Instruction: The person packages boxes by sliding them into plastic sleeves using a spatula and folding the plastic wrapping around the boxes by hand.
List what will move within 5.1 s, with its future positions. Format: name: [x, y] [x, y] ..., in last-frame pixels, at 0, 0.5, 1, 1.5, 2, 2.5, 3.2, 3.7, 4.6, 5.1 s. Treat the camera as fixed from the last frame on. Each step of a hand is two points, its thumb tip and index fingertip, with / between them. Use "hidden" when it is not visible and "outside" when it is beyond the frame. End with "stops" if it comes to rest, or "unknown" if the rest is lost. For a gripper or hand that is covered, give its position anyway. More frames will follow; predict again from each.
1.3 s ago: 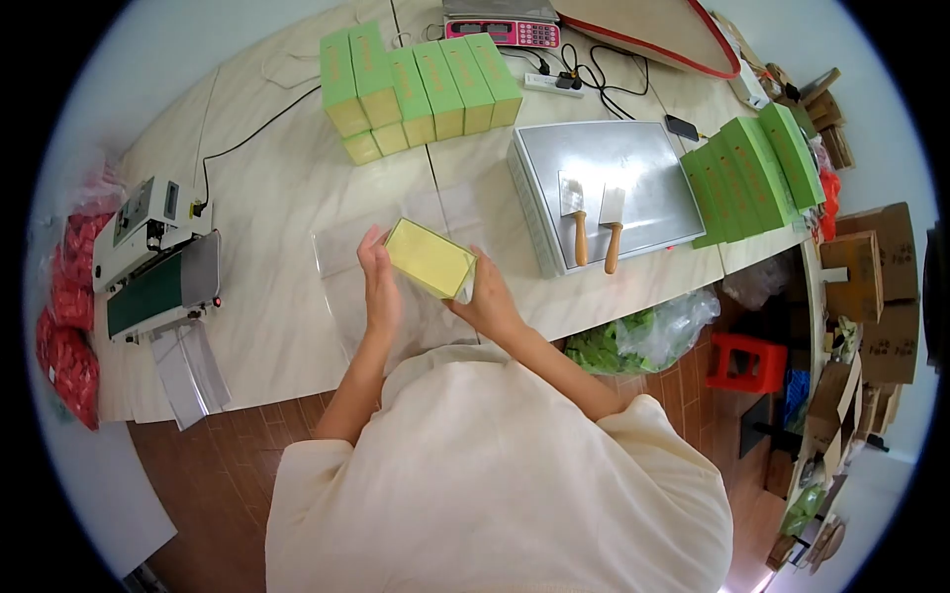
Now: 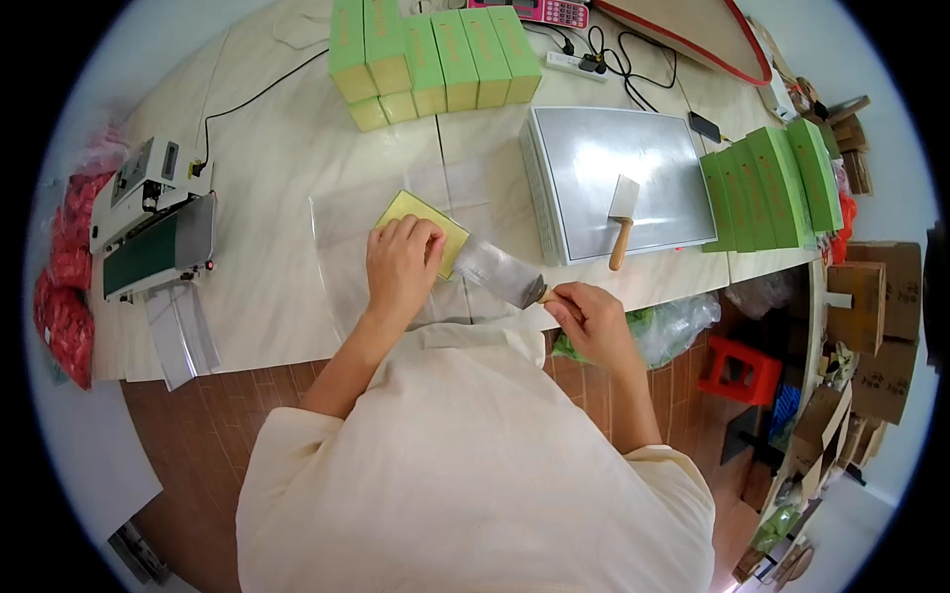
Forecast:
green box with yellow ends: [426, 234] [433, 231] [421, 233] [431, 234] [404, 241] [412, 248] [402, 243] [414, 241] [420, 235] [425, 235]
wide metal spatula with wooden handle: [512, 280] [489, 278] [477, 256] [518, 274] [462, 241] [452, 250] [477, 223] [494, 235] [421, 259] [447, 236]
left hand: [440, 239]/[435, 238] [424, 234]/[423, 229] [425, 239]/[426, 235] [421, 240]/[421, 236] [367, 248]/[377, 224] [416, 259]/[419, 251] [369, 216]/[381, 202] [369, 236]/[380, 223] [356, 185]/[417, 184] [359, 188]/[419, 187]
right hand: [549, 304]/[559, 294] [524, 305]/[536, 298] [512, 280]/[523, 273] [556, 294]/[566, 292] [492, 274]/[501, 267] [472, 278]/[482, 268] [510, 251]/[512, 257] [528, 274]/[522, 281] [448, 293]/[458, 287] [471, 272]/[481, 267]

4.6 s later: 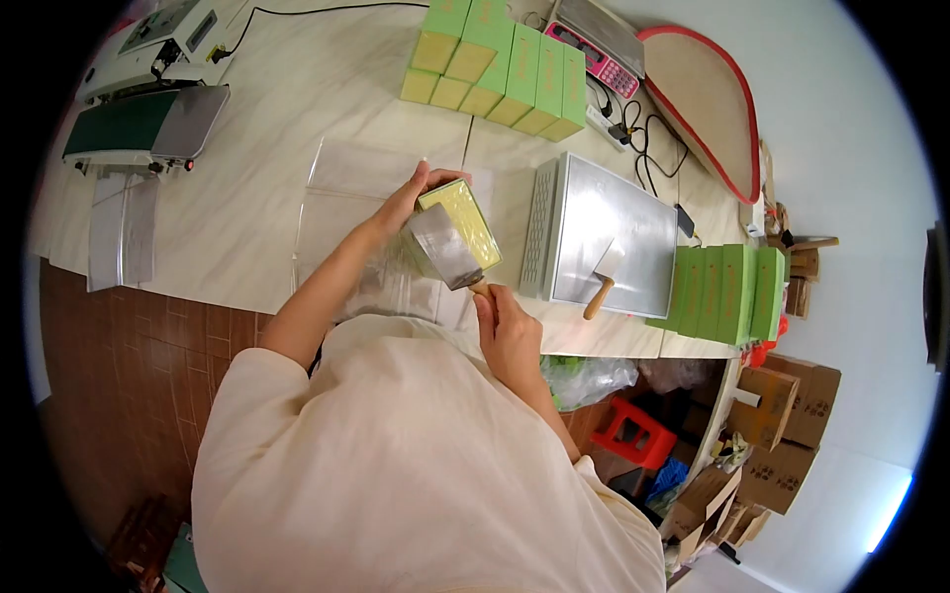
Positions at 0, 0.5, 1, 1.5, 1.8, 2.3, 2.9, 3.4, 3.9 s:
green box with yellow ends: [457, 231] [456, 232] [450, 231] [449, 232] [446, 233] [446, 231] [454, 228] [446, 225] [474, 214]
wide metal spatula with wooden handle: [451, 255] [477, 242] [493, 282] [508, 289] [478, 239] [471, 237] [595, 245] [589, 246] [587, 252]
right hand: [479, 298]/[488, 295] [500, 285]/[509, 283] [512, 324]/[525, 325] [526, 337]/[532, 333] [492, 280]/[502, 283] [484, 278]/[499, 283] [595, 270]/[583, 276] [556, 267]/[581, 257] [476, 241]/[497, 230]

